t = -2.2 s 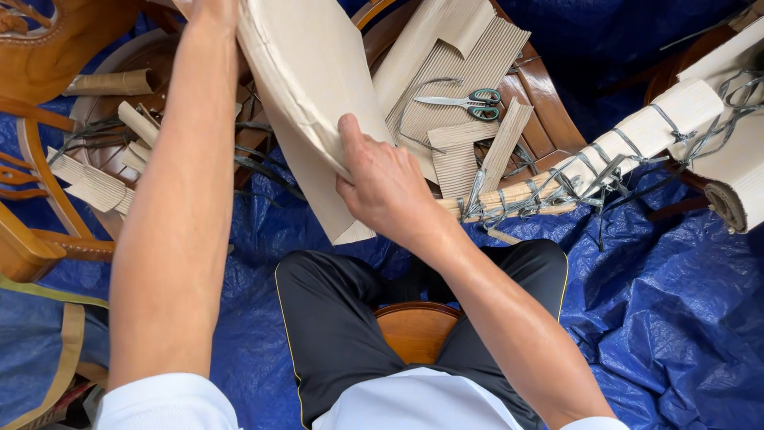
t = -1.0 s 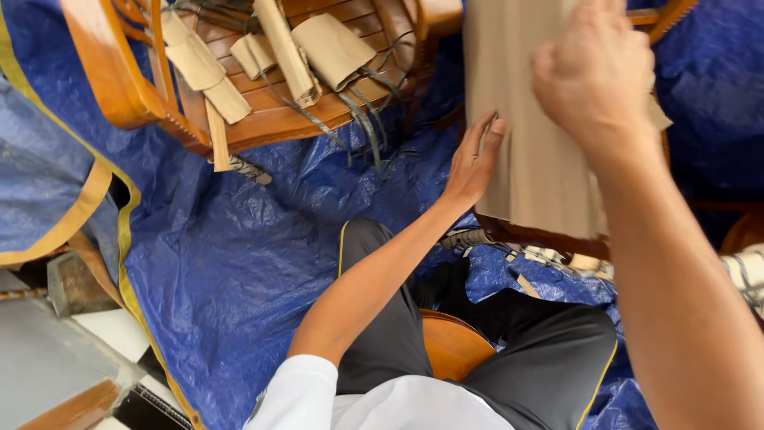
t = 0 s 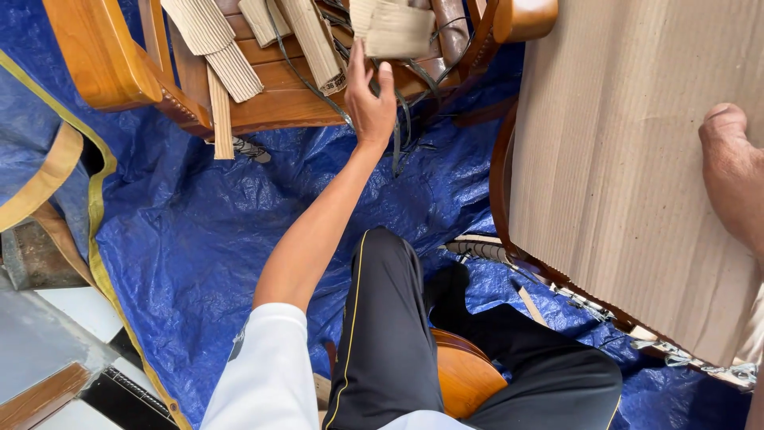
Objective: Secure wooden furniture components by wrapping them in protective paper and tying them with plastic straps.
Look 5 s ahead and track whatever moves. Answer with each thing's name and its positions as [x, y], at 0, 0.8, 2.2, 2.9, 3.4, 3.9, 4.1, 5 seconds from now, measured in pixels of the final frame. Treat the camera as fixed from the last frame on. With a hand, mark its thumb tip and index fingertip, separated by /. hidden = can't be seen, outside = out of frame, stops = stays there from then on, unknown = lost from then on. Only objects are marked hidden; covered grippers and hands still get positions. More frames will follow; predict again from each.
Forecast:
large corrugated paper sheet: [627, 179] [619, 169] [668, 103] [627, 132] [619, 145] [623, 140] [623, 149] [650, 157]
small folded corrugated paper piece: [394, 26] [372, 62] [425, 123] [422, 94] [292, 38] [265, 25] stops
shorter grey plastic strap: [320, 96] [320, 96] [320, 96] [320, 96] [320, 96] [320, 96] [334, 89] hidden
left hand: [390, 64]/[361, 34] [334, 86]/[331, 78] [383, 146]/[384, 145] [361, 139]/[363, 136] [277, 99]/[278, 86] [313, 108]/[295, 113] [352, 100]/[352, 111] outside/[747, 310]
right hand: [747, 132]/[737, 152] [696, 107]/[694, 135] [682, 40]/outside [662, 74]/[715, 36] [692, 73]/outside [690, 74]/[761, 18] [696, 80]/[761, 29] outside

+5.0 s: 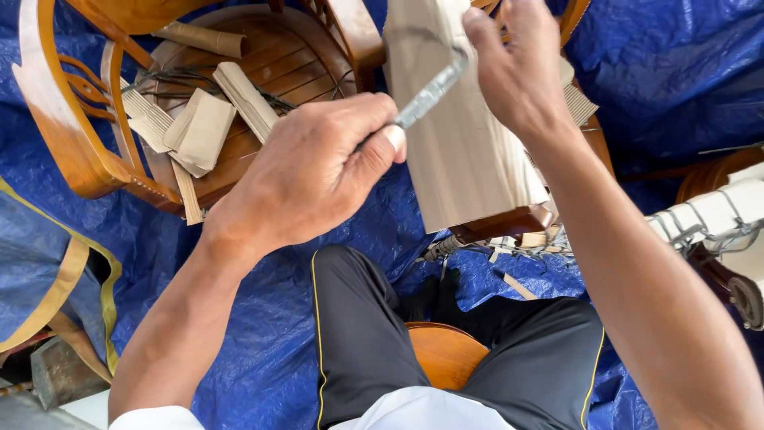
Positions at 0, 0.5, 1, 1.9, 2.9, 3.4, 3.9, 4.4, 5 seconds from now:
large corrugated paper sheet: [460, 119] [471, 18] stops
shorter grey plastic strap: [430, 93] [607, 18] [491, 89] [330, 201] [393, 247] [459, 268] [501, 289] [516, 239] [385, 80]
left hand: [405, 127]/[385, 139] [508, 82]/[468, 90] [386, 95]/[366, 93] [407, 144]/[401, 137] [416, 176]/[409, 174] [416, 186]/[413, 187] [426, 196]/[427, 201] [378, 168]/[379, 169] [354, 43]/[356, 46]
right hand: [471, 19]/[488, 27] outside [612, 95]/[606, 91] [427, 170]/[420, 172] [443, 157]/[435, 170] [447, 161]/[440, 175] [455, 147]/[449, 159] [498, 137]/[500, 142] [557, 27]/[539, 45]

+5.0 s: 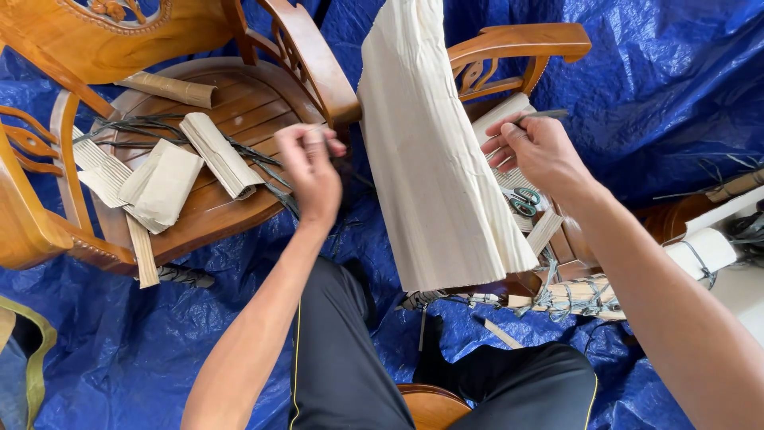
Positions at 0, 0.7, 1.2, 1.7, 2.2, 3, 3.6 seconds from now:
large corrugated paper sheet: [430, 155] [444, 160] [433, 173] [433, 165] [432, 170] [437, 166] [449, 167]
shorter grey plastic strap: [344, 165] [496, 139] [397, 148] [343, 177] [460, 133] [384, 163] [385, 178]
left hand: [313, 131]/[315, 133] [400, 140]/[407, 103] [397, 150]/[406, 110] [303, 128]/[315, 132] [394, 144]/[396, 137] [394, 129]/[395, 128] [395, 141]/[393, 143]
right hand: [504, 125]/[489, 138] [494, 134]/[485, 117] [483, 142]/[443, 105] [482, 130]/[443, 107] [474, 135]/[438, 109] [467, 128]/[444, 102] [490, 121]/[480, 113]

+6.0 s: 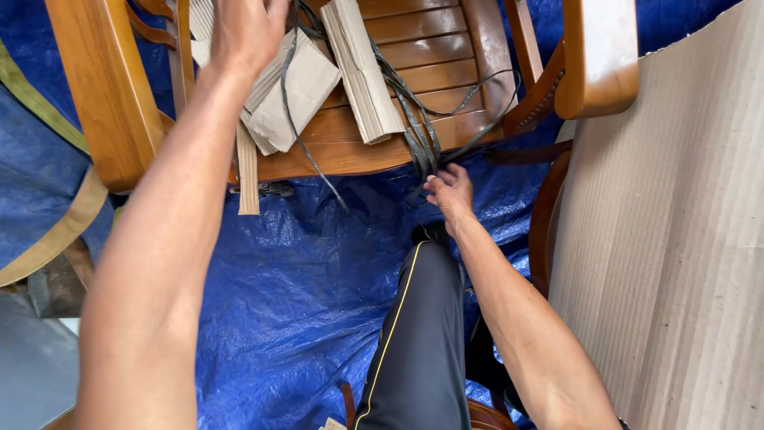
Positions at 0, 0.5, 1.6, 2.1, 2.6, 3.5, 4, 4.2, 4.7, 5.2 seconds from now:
longer grey plastic strap: [418, 137] [432, 165] outside [710, 58] [509, 158] [513, 159] [504, 177] [515, 187] [519, 197] [539, 198]
right hand: [434, 178]/[455, 163] [438, 211]/[432, 212] unknown

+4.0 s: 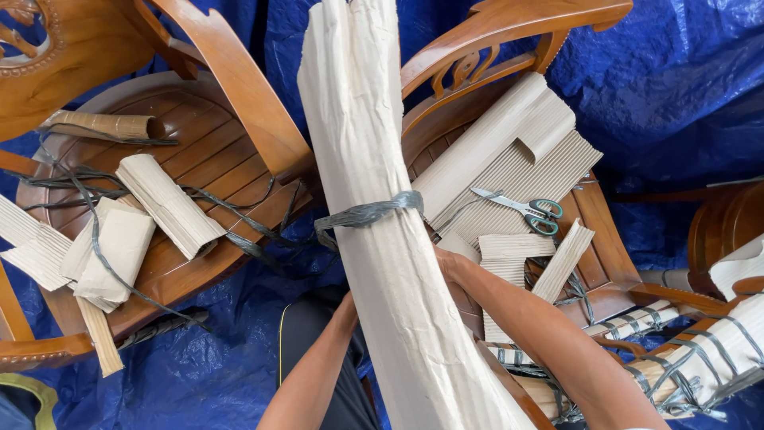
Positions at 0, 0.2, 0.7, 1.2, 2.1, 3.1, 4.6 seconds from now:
longer grey plastic strap: [370, 211] [382, 215] [389, 221] [401, 215] [392, 86] [317, 232] [437, 189]
left hand: [380, 257]/[383, 247] [375, 260]/[377, 250] [373, 271]/[372, 258] [392, 267]/[389, 254] [308, 247]/[304, 246] [311, 245]/[309, 229] [214, 257]/[207, 248]
right hand: [398, 239]/[397, 248] [398, 239]/[398, 245] [438, 233]/[439, 237] [418, 240]/[423, 243] [491, 155]/[485, 163] [442, 179]/[440, 181] [465, 164]/[458, 177]

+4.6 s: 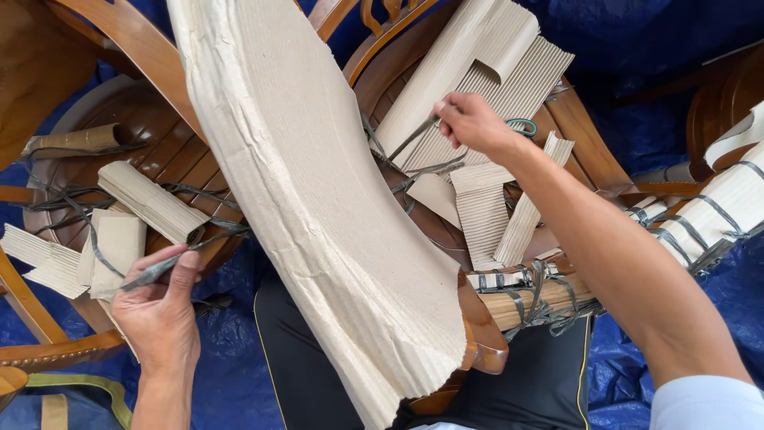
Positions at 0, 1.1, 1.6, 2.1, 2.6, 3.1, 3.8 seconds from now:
longer grey plastic strap: [406, 143] [373, 194] [356, 198] [265, 236] [275, 257] [274, 269] [329, 147]
left hand: [193, 256]/[186, 248] [368, 190]/[388, 200] [339, 196]/[347, 193] [226, 236]/[243, 225] [189, 251]/[223, 231] [173, 258]/[217, 251] [307, 156]/[319, 158]
right hand: [435, 111]/[433, 127] [423, 126]/[416, 127] [467, 98]/[457, 103] [501, 105]/[485, 82] [507, 110]/[475, 120] [488, 127]/[470, 130] [381, 115]/[339, 113]

